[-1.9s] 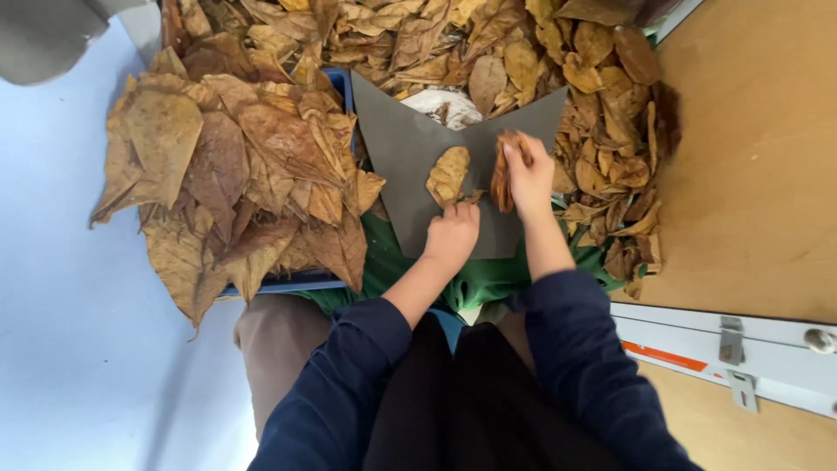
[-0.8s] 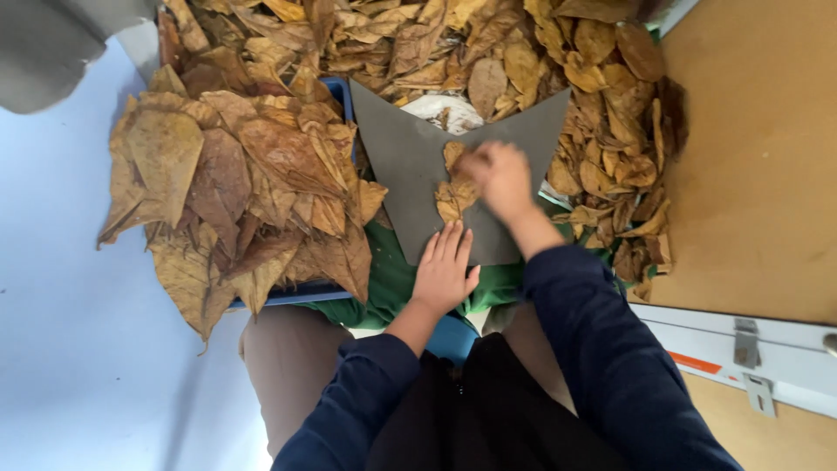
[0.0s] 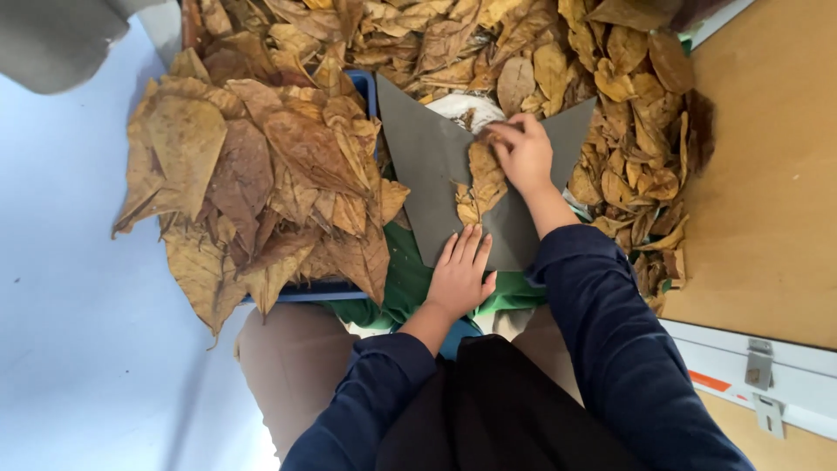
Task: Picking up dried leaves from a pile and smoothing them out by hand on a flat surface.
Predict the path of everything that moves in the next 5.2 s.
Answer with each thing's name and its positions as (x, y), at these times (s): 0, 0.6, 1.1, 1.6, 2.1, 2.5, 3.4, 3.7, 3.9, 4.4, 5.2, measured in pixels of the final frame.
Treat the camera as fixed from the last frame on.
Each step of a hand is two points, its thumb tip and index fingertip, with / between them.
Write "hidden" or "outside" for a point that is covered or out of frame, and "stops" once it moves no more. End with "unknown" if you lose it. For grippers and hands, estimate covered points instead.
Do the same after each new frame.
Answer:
crumpled brown wiping cloth: (494, 135) (492, 171) (531, 212) (537, 213) (537, 218) (466, 235) (513, 236) (465, 233) (464, 232) (464, 233) (469, 187)
torn yellow-brown dried leaf: (483, 182) (477, 186) (527, 164) (535, 159) (202, 78) (165, 98) stops
left hand: (494, 273)/(489, 237) (498, 258)/(489, 237) (474, 214)/(479, 185) (507, 203)/(517, 184) (246, 158)/(219, 103) (481, 169)/(479, 145) (645, 63)/(690, 43) unknown
right hand: (496, 140)/(490, 128) (493, 175)/(489, 161) (532, 198)/(539, 175) (536, 193)/(544, 172) (544, 201)/(539, 184) (466, 242)/(461, 224) (474, 241)/(481, 239) (465, 238)/(458, 217) (465, 238)/(456, 216) (465, 237)/(459, 216) (468, 237)/(468, 220)

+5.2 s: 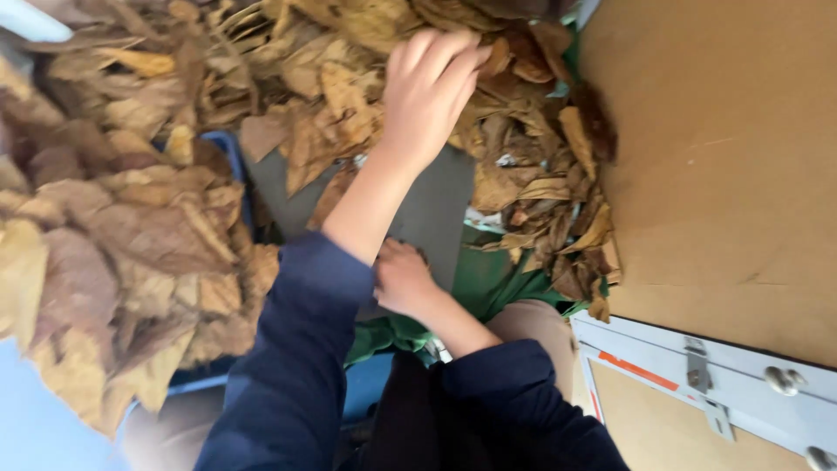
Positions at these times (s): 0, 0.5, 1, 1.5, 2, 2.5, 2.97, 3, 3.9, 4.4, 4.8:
crumpled brown wiping cloth: (355, 232) (351, 201) (377, 273) (389, 204) (356, 188) (370, 275) (362, 220) (363, 244) (364, 262) (430, 240) (430, 257)
oval golden-brown dried leaf: (492, 58) (340, 266) (373, 243) (373, 251) (377, 253) (374, 240) (373, 253) (372, 253) (370, 247) (373, 231) (368, 226)
left hand: (472, 66)/(479, 49) (348, 298)/(354, 294) (380, 292)/(387, 286) (399, 328)/(386, 297) (406, 333)/(389, 297) (407, 333)/(391, 299) (404, 332)/(389, 295) (405, 332)/(390, 297) (410, 328)/(391, 295) (399, 246)/(400, 248) (403, 235)/(392, 234)
right hand: (364, 285)/(362, 267) (351, 208)/(345, 202) (380, 270)/(362, 259) (379, 202)/(368, 189) (355, 195)/(345, 190) (375, 275)/(358, 272) (369, 224)/(354, 220) (372, 244)/(357, 240) (364, 257)/(356, 253) (424, 207)/(426, 189) (433, 234)/(431, 217)

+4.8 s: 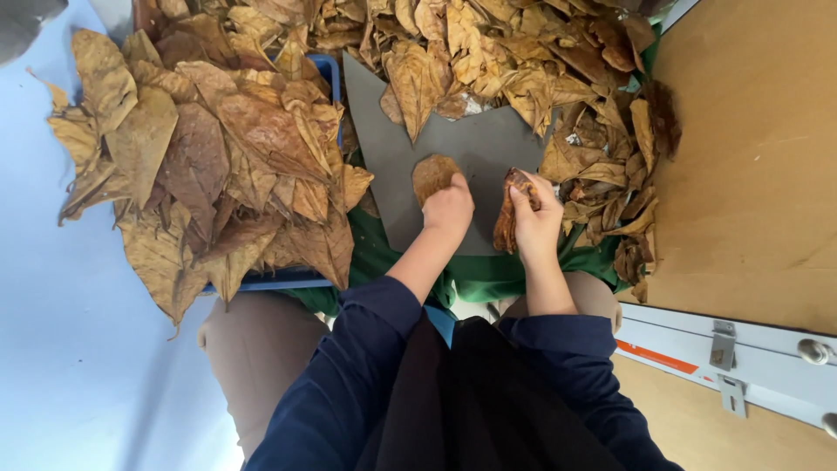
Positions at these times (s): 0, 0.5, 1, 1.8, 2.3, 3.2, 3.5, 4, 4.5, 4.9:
crumpled brown wiping cloth: (509, 207) (507, 201) (508, 199) (443, 220) (445, 131) (436, 214) (445, 126) (436, 161) (442, 215) (472, 152)
oval golden-brown dried leaf: (435, 181) (432, 180) (470, 161) (445, 184) (447, 189) (449, 181) (451, 188) (447, 196) (448, 180) (447, 183)
left hand: (466, 194)/(456, 192) (470, 196)/(455, 194) (476, 183)/(473, 192) (470, 277)/(464, 246) (472, 278)/(468, 240) (471, 277)/(465, 241) (470, 276)/(466, 239) (472, 276)/(467, 238) (477, 283)/(466, 240) (461, 215)/(443, 202)
right hand: (516, 186)/(518, 170) (508, 181)/(513, 163) (512, 181)/(517, 162) (442, 225)/(435, 213) (442, 141)/(441, 130) (434, 216)/(427, 212) (444, 127)/(442, 124) (440, 166)/(434, 165) (445, 215)/(431, 210) (461, 148)/(465, 131)

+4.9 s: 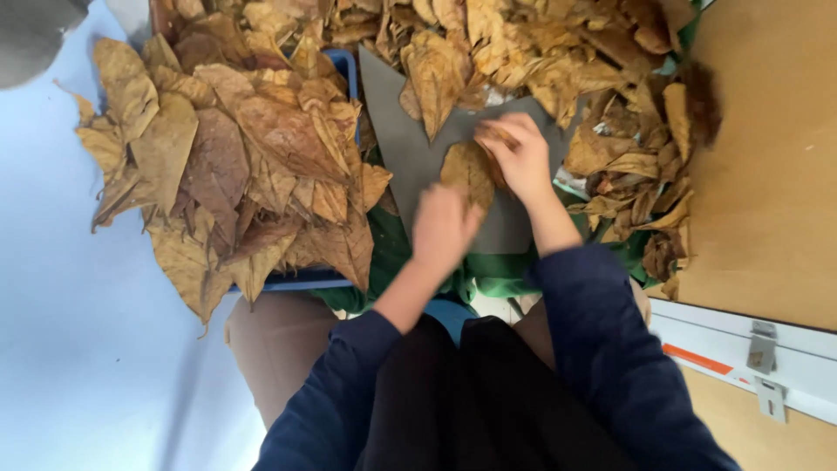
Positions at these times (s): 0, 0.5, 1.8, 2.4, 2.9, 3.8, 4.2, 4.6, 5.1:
crumpled brown wiping cloth: (493, 147) (540, 207) (545, 199) (480, 166) (483, 212) (472, 165) (497, 174) (465, 132) (465, 189)
oval golden-brown dried leaf: (467, 177) (400, 172) (163, 123) stops
small reddish-brown dried leaf: hidden hidden (484, 172) (479, 193) (485, 177) (476, 189) (480, 180) (476, 178) (476, 173)
left hand: (482, 212)/(463, 199) (398, 177)/(368, 155) (469, 205)/(462, 207) (499, 265)/(483, 223) (505, 273)/(484, 221) stops
right hand: (482, 142)/(487, 125) (541, 185)/(544, 174) (539, 177)/(547, 162) (480, 171)/(473, 163) (481, 212)/(472, 200) (476, 166)/(468, 161) (496, 162)/(486, 154) (467, 138)/(462, 129) (470, 192)/(459, 183)

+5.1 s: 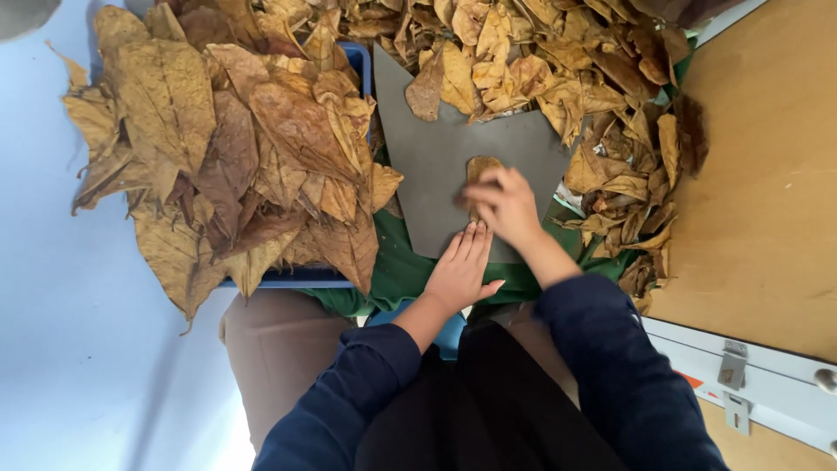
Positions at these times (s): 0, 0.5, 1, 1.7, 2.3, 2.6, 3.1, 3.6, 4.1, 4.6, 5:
crumpled brown wiping cloth: (472, 198) (529, 175) (537, 232) (482, 225) (509, 176) (479, 182) (481, 221) (495, 171) (473, 147) (474, 195) (512, 184)
small reddish-brown dried leaf: (483, 182) (483, 182) (505, 174) (478, 180) stops
left hand: (503, 281)/(489, 231) (490, 216)/(487, 219) (494, 207)/(493, 212) (495, 271)/(488, 233) stops
right hand: (476, 200)/(467, 190) (528, 150)/(532, 143) (539, 211)/(546, 200) (490, 222)/(485, 205) (500, 164)/(497, 151) (477, 179)/(474, 176) (488, 208)/(478, 201) (493, 163)/(491, 148) (478, 149)/(475, 139) (475, 195)/(468, 185) (512, 159)/(519, 145)

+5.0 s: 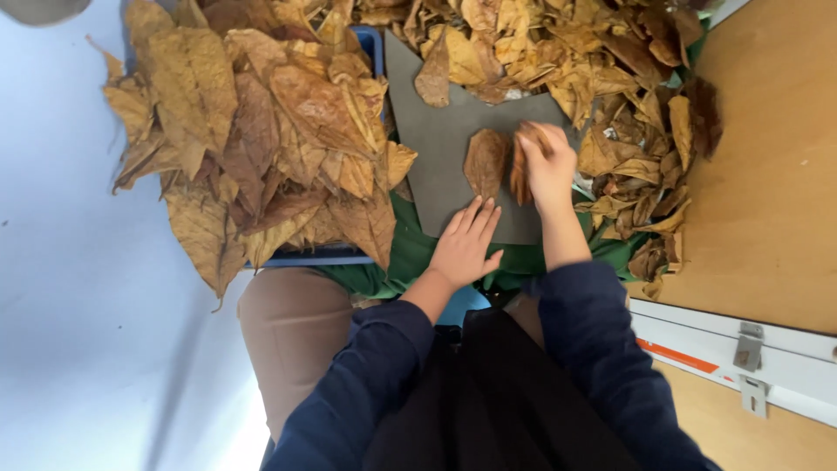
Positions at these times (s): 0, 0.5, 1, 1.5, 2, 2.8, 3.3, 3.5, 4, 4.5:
crumpled brown wiping cloth: (521, 164) (533, 208) (507, 206) (499, 197) (505, 201) (486, 183) (504, 181) (488, 169) (490, 191) (516, 155)
small reddish-brown dried leaf: (485, 162) (494, 162) (195, 69) (206, 98) stops
small yellow dried leaf with split tip: hidden hidden (460, 54) (464, 49) outside (494, 163) (491, 165) stops
left hand: (501, 250)/(498, 208) (489, 172)/(476, 126) (216, 84)/(154, 30) (456, 84)/(459, 74) (455, 29)/(465, 42) (503, 247)/(498, 212) stops
right hand: (520, 139)/(527, 124) (537, 191)/(543, 179) (510, 193)/(509, 179) (499, 196)/(496, 183) (509, 190)/(505, 176) (488, 183)/(483, 173) (505, 176)/(495, 165) (490, 169)/(481, 163) (499, 185)/(487, 175) (507, 140)/(507, 130)

